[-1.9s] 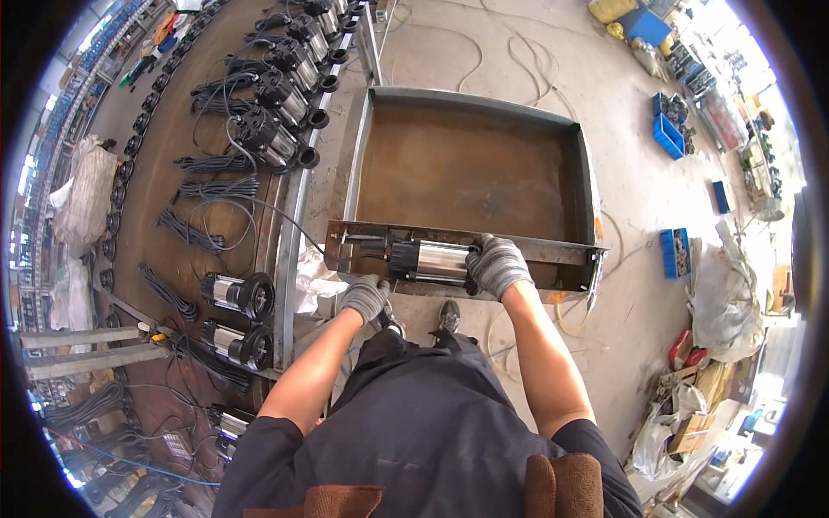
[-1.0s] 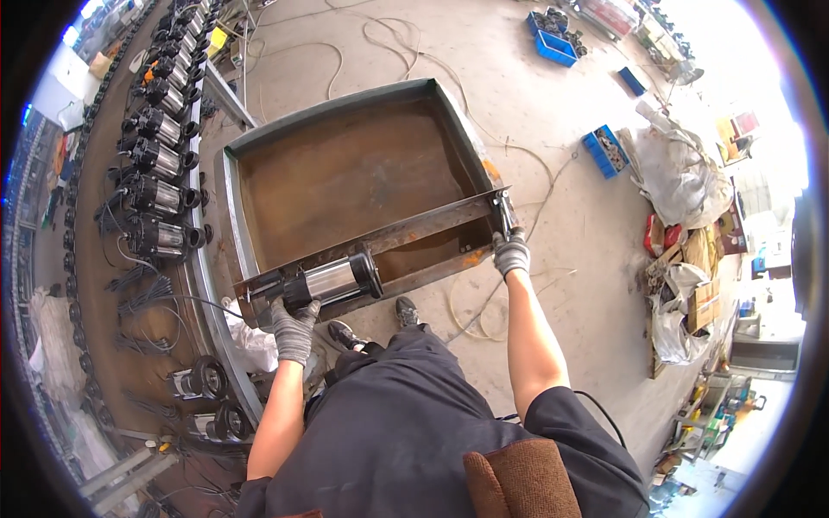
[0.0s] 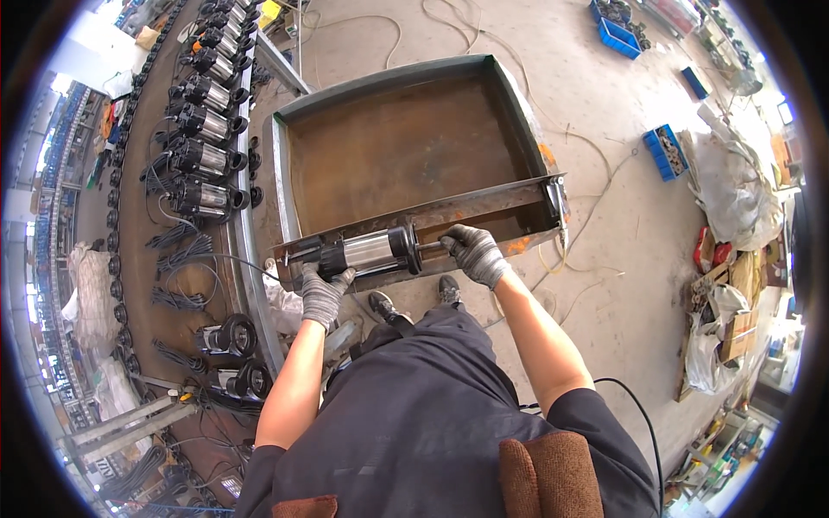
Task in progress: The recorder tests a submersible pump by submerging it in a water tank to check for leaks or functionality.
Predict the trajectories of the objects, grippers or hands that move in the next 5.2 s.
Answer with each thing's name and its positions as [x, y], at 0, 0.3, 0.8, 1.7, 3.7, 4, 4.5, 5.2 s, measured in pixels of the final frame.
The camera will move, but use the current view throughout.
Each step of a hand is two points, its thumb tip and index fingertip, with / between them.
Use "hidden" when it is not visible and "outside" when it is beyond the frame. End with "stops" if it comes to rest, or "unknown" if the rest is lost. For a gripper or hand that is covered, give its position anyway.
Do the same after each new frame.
air gun with yellow hose: [557, 201] [557, 201] [557, 201] [557, 201] [557, 201] [554, 191] [550, 206] [469, 253]
right hand: [445, 241]/[443, 240] [446, 237]/[447, 243] [441, 226]/[444, 247] [425, 240]/[424, 225] [441, 256]/[429, 236] [542, 180]/[553, 179] [542, 179]/[543, 184] [464, 230]/[459, 237]

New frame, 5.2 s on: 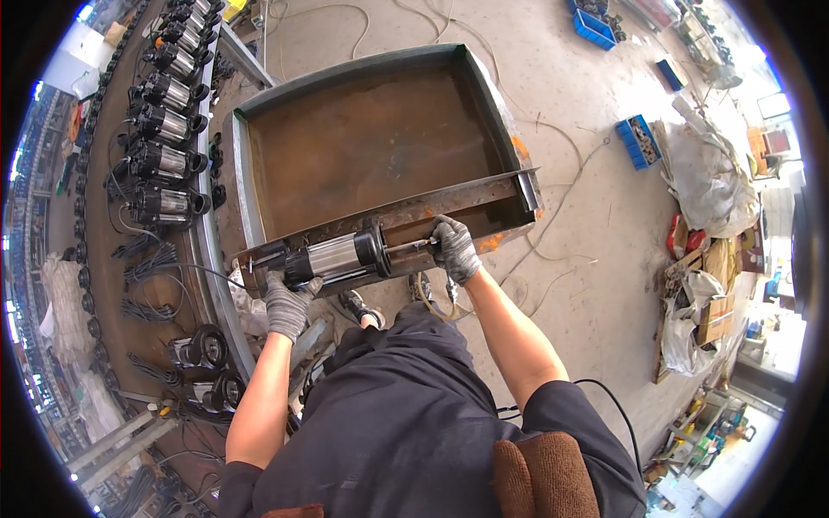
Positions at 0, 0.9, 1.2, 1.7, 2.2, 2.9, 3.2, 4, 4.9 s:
metal tube fitting: [269, 259] [269, 259] [269, 259] [269, 259] [264, 259] [270, 278] stops
air gun with yellow hose: [440, 253] [504, 243] [534, 191] [518, 200] stops
left hand: [320, 285]/[288, 257] [321, 279]/[293, 264] [325, 280]/[289, 261] [253, 271]/[258, 258] [256, 252]/[257, 252] [260, 271]/[263, 269] [261, 270]/[266, 269] [261, 269]/[272, 265] [264, 278]/[275, 267]
right hand: [434, 229]/[430, 236] [490, 198]/[491, 197] [529, 178]/[530, 176] [434, 187]/[437, 181] [349, 228]/[358, 223] stops

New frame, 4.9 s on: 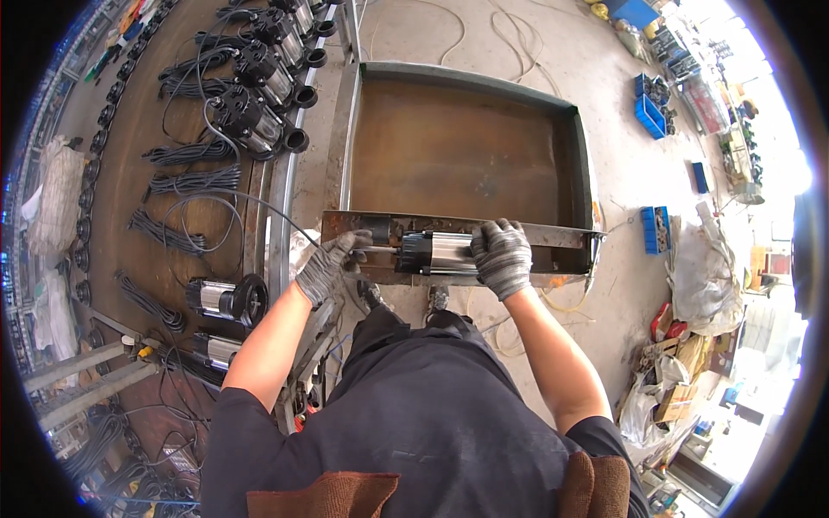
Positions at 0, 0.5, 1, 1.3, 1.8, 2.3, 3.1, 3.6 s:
air gun with yellow hose: [596, 255] [596, 255] [596, 255] [596, 255] [596, 255] [596, 255] [567, 218] [330, 290]
left hand: [359, 247]/[368, 239] [359, 256]/[364, 236] [360, 253]/[365, 239] [360, 254]/[357, 250] [358, 263]/[363, 241] [349, 246]/[355, 230] [426, 268]/[410, 232] [300, 240]/[313, 251]
right hand: [481, 230]/[486, 231] [478, 231]/[484, 233] [478, 233]/[485, 235] [478, 232]/[484, 235] [480, 232]/[485, 234] [475, 233]/[481, 233] [530, 273]/[529, 269] [453, 260]/[453, 243]

